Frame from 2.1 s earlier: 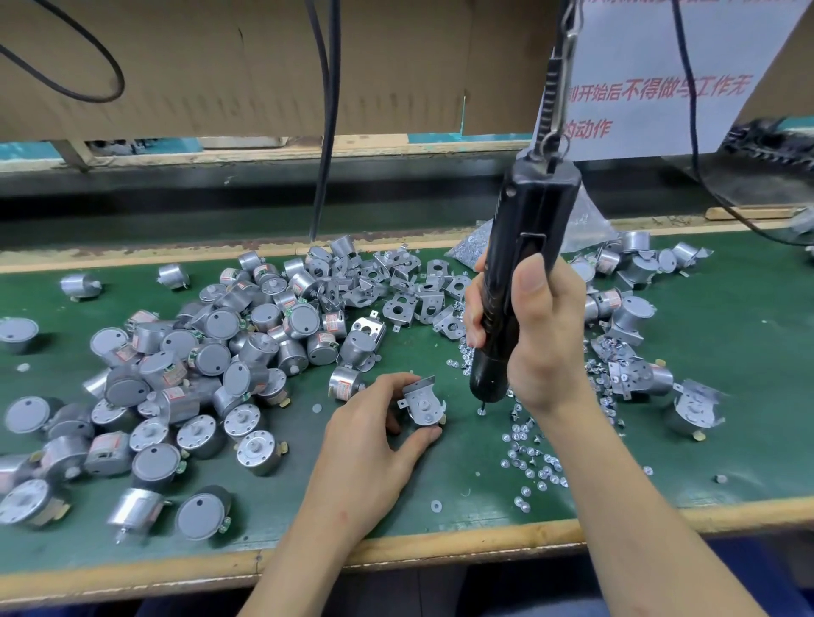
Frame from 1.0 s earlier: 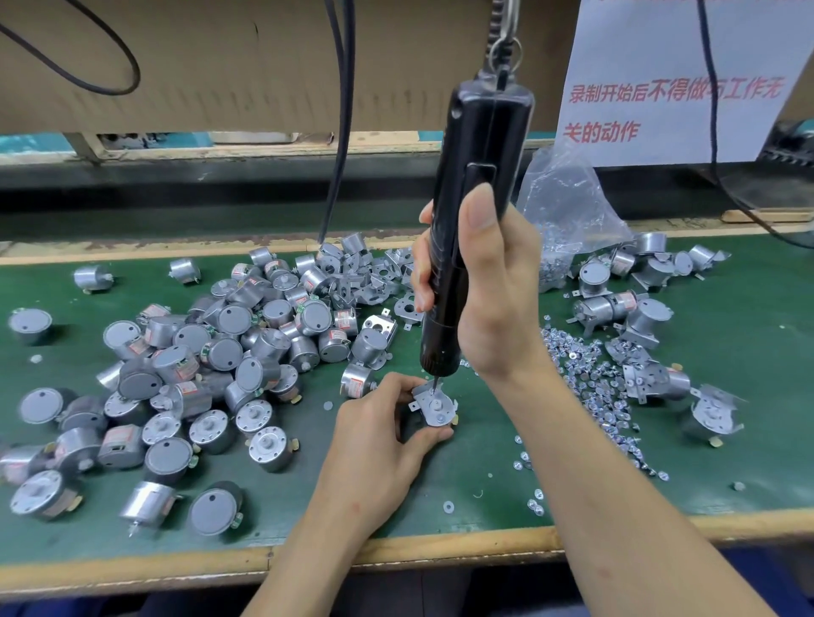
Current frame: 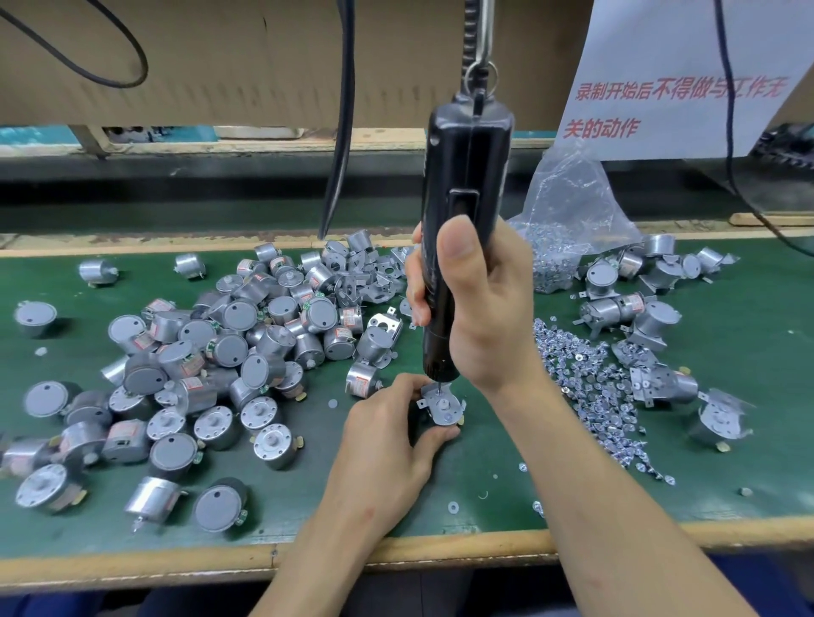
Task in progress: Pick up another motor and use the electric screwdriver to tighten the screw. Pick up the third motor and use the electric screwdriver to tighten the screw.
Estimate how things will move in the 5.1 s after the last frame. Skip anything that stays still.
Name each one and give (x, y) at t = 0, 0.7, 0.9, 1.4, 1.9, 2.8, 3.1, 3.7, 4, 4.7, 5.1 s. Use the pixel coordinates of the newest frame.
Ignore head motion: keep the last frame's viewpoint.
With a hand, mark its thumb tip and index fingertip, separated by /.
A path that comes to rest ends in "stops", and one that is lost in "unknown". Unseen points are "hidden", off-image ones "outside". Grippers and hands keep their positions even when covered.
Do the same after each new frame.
black electric screwdriver: (458, 235) (462, 237) (437, 194) (333, 136) (333, 136) (481, 206) (466, 232) (425, 221) (422, 225) (423, 228) (429, 228)
silver motor with bracket: (441, 407) (445, 408) (444, 404) (449, 404) (738, 307) outside outside hidden hidden hidden hidden
round silver motor: (361, 379) (361, 379) (361, 379) (361, 379) (369, 377) (426, 396) (407, 403) (411, 399) stops
left hand: (456, 426)/(440, 388) (461, 426)/(442, 388) (460, 429)/(441, 399) (442, 431)/(450, 370) (399, 403)/(363, 370) (440, 408)/(428, 388) (433, 414)/(403, 404) (428, 408)/(411, 383) (427, 407)/(412, 395) (414, 392)/(391, 379) (415, 389)/(388, 368)
right hand: (442, 201)/(420, 252) (450, 216)/(430, 248) (423, 317)/(444, 288) (441, 389)/(425, 386) (756, 320)/(703, 290) (429, 187)/(448, 231) (505, 180)/(429, 244) (453, 175)/(388, 243) (445, 177)/(383, 240) (456, 176)/(385, 237) (459, 176)/(390, 243)

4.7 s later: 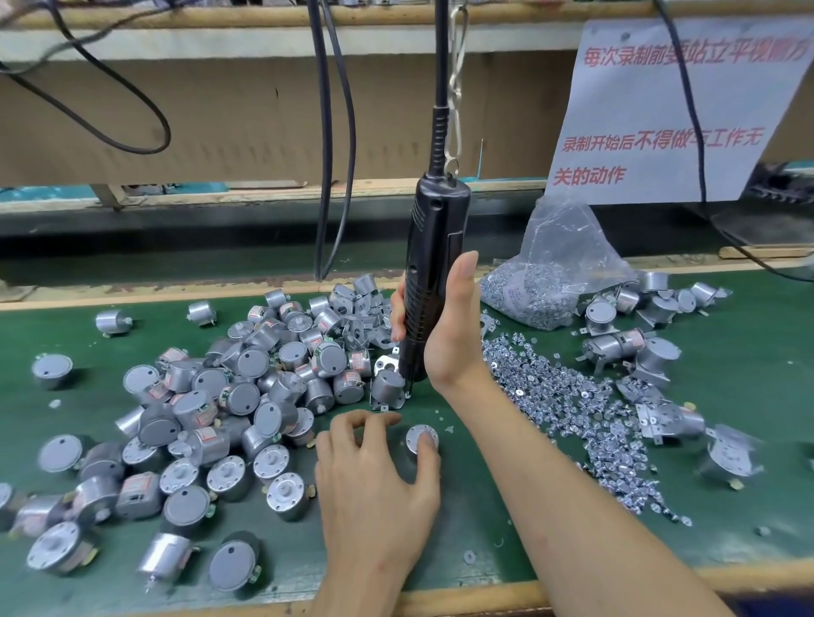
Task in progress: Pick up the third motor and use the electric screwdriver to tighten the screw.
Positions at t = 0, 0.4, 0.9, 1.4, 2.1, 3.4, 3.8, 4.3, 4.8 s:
black electric screwdriver: (429, 276) (434, 277) (466, 292) (470, 294) stops
metal mounting bracket: hidden hidden hidden hidden hidden (382, 421) (383, 416) (388, 405) (377, 417)
round silver motor: (387, 388) (387, 388) (386, 389) (387, 396) (372, 449) hidden hidden (386, 461) (349, 387)
left hand: (425, 436)/(401, 423) (426, 434)/(398, 412) (397, 420)/(395, 399) (384, 421)/(381, 407) (380, 425)/(357, 396) (440, 456)/(402, 386) (439, 460)/(405, 389) (415, 430)/(390, 391) (363, 410)/(370, 389)
right hand: (460, 237)/(395, 289) (463, 238)/(400, 296) (496, 248)/(430, 313) (505, 256)/(436, 312) (514, 266)/(437, 320) (502, 264)/(433, 317) (502, 261)/(435, 310) (502, 263)/(431, 313) (509, 264)/(433, 313)

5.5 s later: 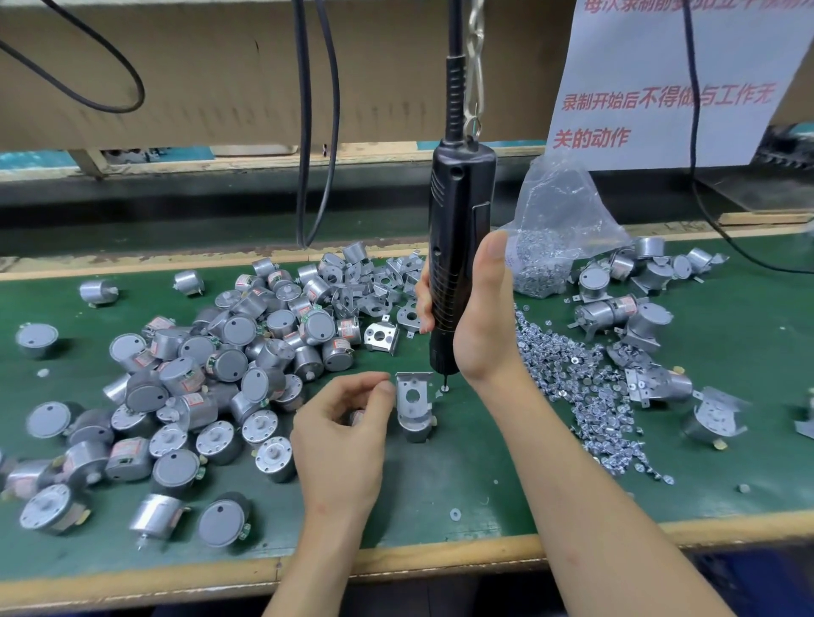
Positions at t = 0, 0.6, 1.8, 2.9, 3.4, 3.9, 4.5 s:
black electric screwdriver: (455, 254) (456, 255) (479, 226) (450, 263) (445, 261) (440, 258) (461, 220)
metal mounting bracket: (413, 394) (411, 409) (417, 410) (418, 419) (418, 423) (417, 411) (415, 402)
left hand: (384, 384)/(388, 380) (400, 407)/(387, 397) (435, 435)/(420, 394) (430, 439)/(419, 398) (425, 439)/(414, 410) (429, 431)/(415, 393) (426, 425)/(409, 388)
right hand: (490, 213)/(415, 266) (490, 216)/(415, 267) (536, 220)/(426, 289) (498, 241)/(400, 310) unknown

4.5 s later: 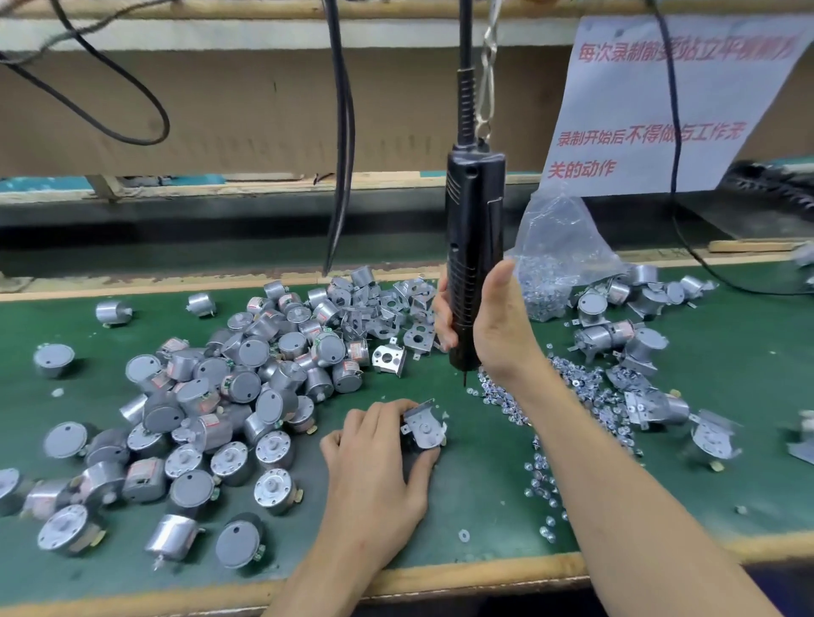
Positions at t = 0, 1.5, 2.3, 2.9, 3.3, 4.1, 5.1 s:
black electric screwdriver: (472, 254) (488, 276) (473, 288) (470, 268) (454, 278) (440, 287) (353, 228)
round silver motor: (424, 429) (420, 433) (420, 431) (430, 434) (431, 434) (431, 434) (441, 428)
metal mounting bracket: (424, 424) (420, 427) (420, 425) (431, 429) (431, 430) (431, 430) (441, 423)
left hand: (435, 446)/(418, 409) (432, 451)/(416, 414) (436, 448)/(418, 412) (437, 451)/(426, 410) (438, 450)/(426, 406) (439, 453)/(428, 412) (447, 448)/(443, 407)
right hand: (491, 244)/(434, 291) (517, 265)/(455, 305) (506, 282)/(438, 316) (501, 281)/(420, 307) (484, 286)/(410, 312) (457, 294)/(402, 328) (470, 384)/(462, 374)

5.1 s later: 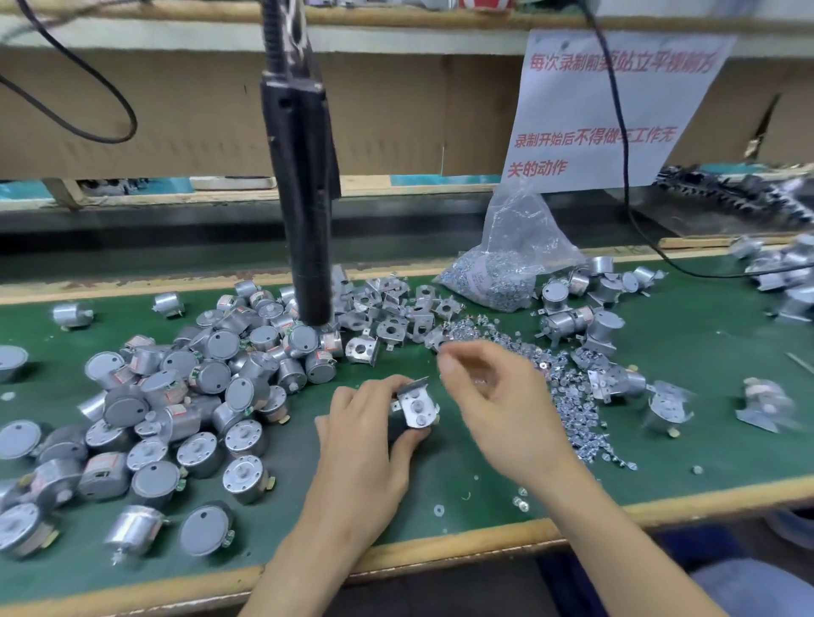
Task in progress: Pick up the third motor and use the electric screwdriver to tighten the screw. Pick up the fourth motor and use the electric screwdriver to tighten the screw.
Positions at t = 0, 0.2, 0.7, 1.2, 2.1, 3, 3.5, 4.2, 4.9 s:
black electric screwdriver: (303, 197) (303, 197) (303, 197) (303, 197) (423, 214) (483, 213) (478, 218) (453, 238) (437, 244)
round silver motor: (415, 407) (428, 400) (647, 306) hidden hidden hidden hidden hidden hidden
metal mounting bracket: (415, 402) (428, 394) (648, 302) hidden hidden hidden hidden hidden hidden
round silver motor: hidden hidden hidden hidden (364, 418) (390, 424) stops
metal mounting bracket: (362, 349) (362, 349) (362, 349) (362, 349) (362, 349) (362, 349) (362, 349) (377, 346) (352, 412)
left hand: (421, 427)/(416, 386) (422, 427)/(426, 376) (496, 403)/(478, 365) (476, 403)/(461, 365) (383, 429)/(367, 396) (549, 426)/(527, 366) (535, 433)/(472, 364) (378, 343)/(357, 349) (363, 426)/(348, 434)
right hand: (440, 361)/(433, 353) (421, 405)/(420, 396) (651, 293)/(640, 298) (539, 220)/(533, 236) (452, 210)/(408, 271) (518, 208)/(458, 274) (508, 213)/(441, 279) (476, 240)/(415, 301) (462, 246)/(405, 297)

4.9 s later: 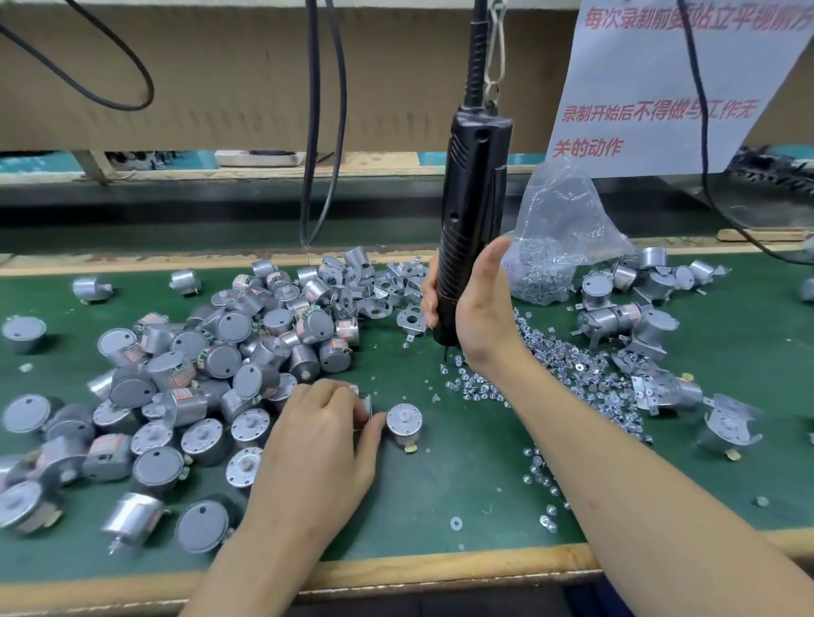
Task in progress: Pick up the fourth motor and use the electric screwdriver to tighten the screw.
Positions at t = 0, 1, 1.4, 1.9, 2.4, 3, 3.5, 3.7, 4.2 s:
black electric screwdriver: (468, 223) (462, 228) (458, 228) (453, 231) (451, 232) (443, 233) (453, 230) (448, 234) (440, 235)
metal mounting bracket: (364, 407) (348, 391) (363, 411) (356, 406) (358, 421) (360, 444) (360, 444) (352, 453) (338, 455)
left hand: (376, 422)/(359, 431) (364, 404)/(354, 392) (379, 416)/(363, 424) (362, 413)/(372, 380) (358, 421)/(386, 403) (427, 445)/(412, 400) (394, 444)/(385, 390) (371, 473)/(388, 401) (359, 467)/(379, 413)
right hand: (497, 228)/(427, 285) (488, 235)/(418, 291) (485, 235)/(415, 297) (480, 235)/(412, 299) (474, 232)/(409, 297) (469, 234)/(407, 304) (479, 240)/(409, 306) (475, 237)/(408, 306) (470, 239)/(404, 309)

